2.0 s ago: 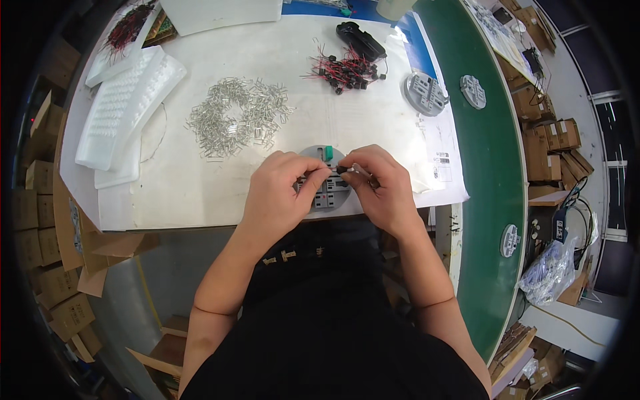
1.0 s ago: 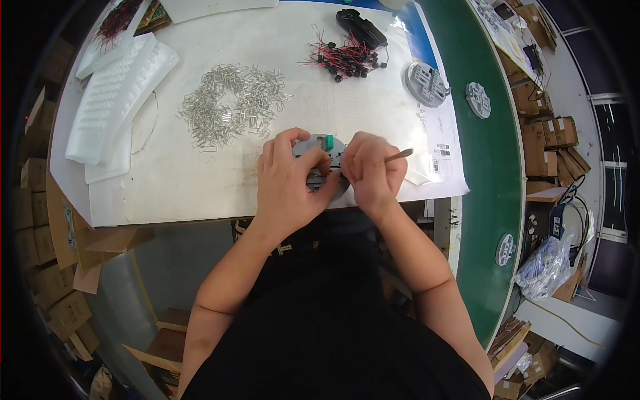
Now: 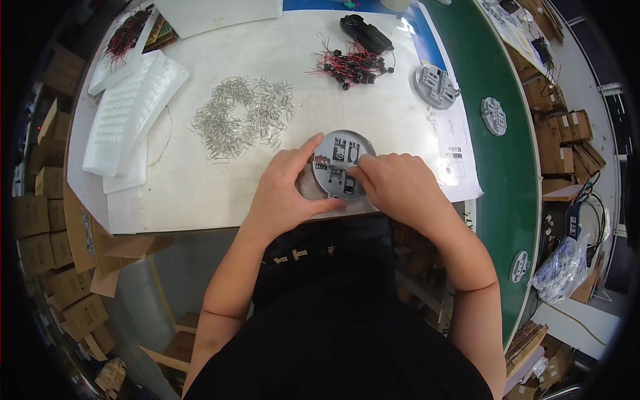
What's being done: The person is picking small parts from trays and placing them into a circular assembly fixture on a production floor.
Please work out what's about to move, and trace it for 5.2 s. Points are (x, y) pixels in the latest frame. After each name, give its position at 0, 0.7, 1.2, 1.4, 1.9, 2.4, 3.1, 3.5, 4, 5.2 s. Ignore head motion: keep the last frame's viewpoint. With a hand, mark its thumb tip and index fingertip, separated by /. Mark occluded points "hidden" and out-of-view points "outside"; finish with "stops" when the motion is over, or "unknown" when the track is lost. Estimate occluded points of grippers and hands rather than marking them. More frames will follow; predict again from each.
round gray plastic housing: (343, 165) (341, 163) (336, 166) (331, 169) (363, 173) (528, 128) (535, 227) stops
round gray plastic housing: (493, 116) (493, 116) (493, 116) (493, 116) (493, 116) (493, 116) (417, 143) (317, 175) stops
metal tweezers: (342, 168) (338, 169) (333, 171) (333, 169) (485, 137) (542, 128) (450, 169) (308, 89) (309, 94) (325, 98)
left hand: (337, 206)/(321, 138) (336, 206)/(320, 135) (339, 208)/(322, 136) (339, 208)/(322, 137) (318, 190)/(313, 144) (296, 164)/(301, 156) (331, 194)/(325, 149) (335, 205)/(325, 144) stops
right hand: (355, 172)/(374, 179) (349, 172)/(364, 180) (346, 177)/(359, 182) (344, 176)/(359, 182) (350, 188)/(357, 176) (527, 121)/(529, 124) (442, 175)/(445, 165) (312, 109)/(313, 98) (300, 111)/(303, 99) (336, 107)/(344, 102)

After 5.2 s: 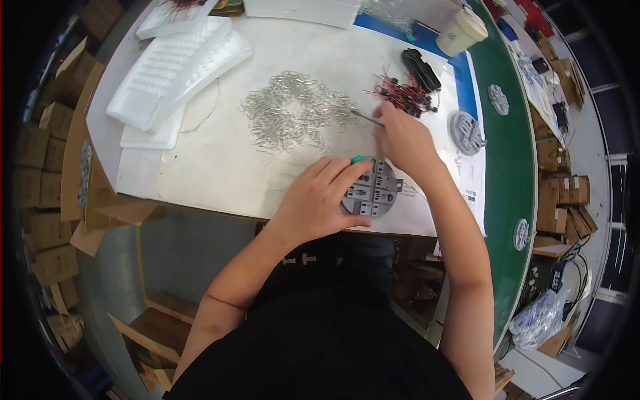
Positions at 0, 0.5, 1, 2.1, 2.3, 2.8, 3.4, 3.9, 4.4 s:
metal tweezers: (369, 118) (391, 129) (388, 135) (377, 191) (372, 191) (372, 193) (401, 109) (440, 162) (394, 203)
small green pressing tool: (357, 159) (351, 154) (351, 155) (347, 154) (341, 153) (366, 164) (372, 168) stops
small black buzzer with red wires: hidden hidden hidden hidden hidden hidden hidden (403, 163) (381, 200)
left hand: (364, 223)/(367, 166) (358, 216)/(361, 159) (359, 216)/(363, 160) (358, 182)/(352, 160) (353, 164)/(349, 145) (366, 173)/(363, 160) (369, 184)/(369, 161) (394, 167)/(391, 152) (363, 200)/(364, 192)
right hand: (377, 129)/(385, 126) (379, 153)/(388, 161) (377, 151)/(389, 163) (378, 192)/(372, 161) (375, 189)/(382, 153) (373, 188)/(385, 158) (396, 120)/(399, 110) (403, 161)/(399, 154) (387, 206)/(387, 196)

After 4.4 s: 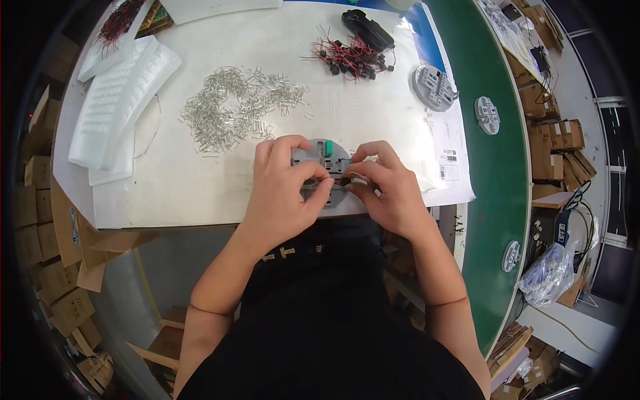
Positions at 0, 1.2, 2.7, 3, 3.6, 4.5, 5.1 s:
round gray plastic housing: (324, 175) (323, 177) (335, 164) stops
metal tweezers: (360, 181) (408, 168) (330, 168) stops
left hand: (324, 184)/(323, 175) (328, 181)/(324, 172) (320, 203)/(316, 134) stops
right hand: (354, 185)/(350, 174) (393, 145)/(360, 176) (340, 169)/(358, 175) stops

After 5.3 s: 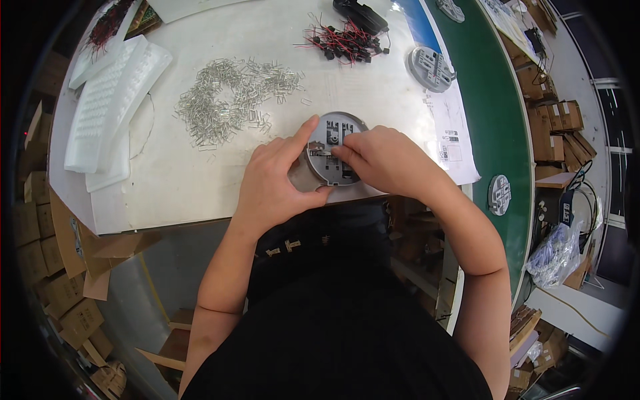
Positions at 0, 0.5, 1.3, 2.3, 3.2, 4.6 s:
round gray plastic housing: (336, 149) (336, 161) (333, 158) (516, 159) (533, 190) (533, 190)
round gray plastic housing: (499, 195) (499, 195) (499, 195) (499, 195) (314, 165) (313, 149)
metal tweezers: (327, 153) (321, 152) (326, 154) hidden (364, 141) (344, 89)
small green pressing tool: hidden hidden hidden (285, 157) hidden (314, 139)
left hand: (320, 191)/(317, 119) (323, 188)/(319, 118) (322, 191)/(321, 119) (286, 163)/(288, 152) (316, 186)/(307, 137) (331, 184)/(317, 129)
right hand: (337, 152)/(353, 161) (333, 159)/(349, 166) (337, 153)/(358, 162) (528, 158)/(533, 164) (361, 148)/(355, 136) (334, 124)/(341, 114)

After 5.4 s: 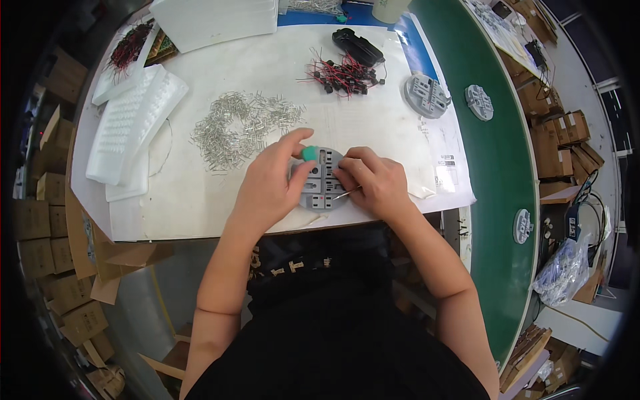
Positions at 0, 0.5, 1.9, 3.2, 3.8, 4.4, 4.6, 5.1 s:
round gray plastic housing: (320, 179) (321, 184) (333, 181) (351, 179) (333, 175) (336, 177) stops
metal tweezers: (348, 192) (348, 193) (373, 188) (402, 179) (328, 182) (319, 182) (316, 179) (323, 180)
small green pressing tool: (310, 154) (334, 156) (330, 160) (332, 155) hidden hidden hidden hidden
left hand: (313, 166)/(312, 143) (330, 164)/(329, 153) (333, 193)/(333, 182) (344, 210)/(355, 148) (334, 214)/(313, 147) (334, 215)/(312, 145) (333, 215)/(314, 146) (338, 214)/(313, 147)
right hand: (336, 171)/(344, 165) (340, 168)/(345, 163) (353, 191)/(351, 180) (437, 159)/(373, 172) (335, 183)/(353, 188) (327, 181)/(347, 187) (322, 180)/(342, 188) (330, 181)/(347, 192)

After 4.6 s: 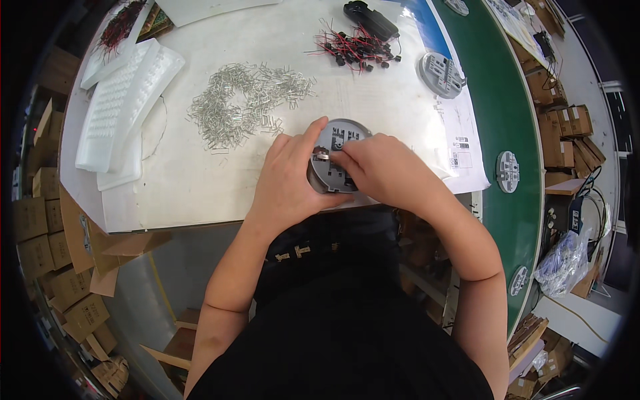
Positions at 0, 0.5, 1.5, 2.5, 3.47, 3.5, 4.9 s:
round gray plastic housing: (342, 156) (345, 155) (344, 156) (345, 156) (341, 157) (341, 156) (516, 144)
metal tweezers: (327, 157) (335, 158) (327, 158) (335, 160) (323, 160) (323, 159) (542, 142)
left hand: (345, 196)/(327, 121) (351, 195)/(326, 122) (354, 194)/(326, 121) (353, 196)/(326, 122) (349, 195)/(327, 121) (350, 194)/(327, 121) (303, 160)/(309, 149)
right hand: (335, 158)/(355, 167) (343, 160)/(360, 172) (336, 165)/(355, 169) (346, 164)/(366, 172) (335, 165)/(352, 173) (335, 165)/(352, 173) (534, 142)/(534, 139)

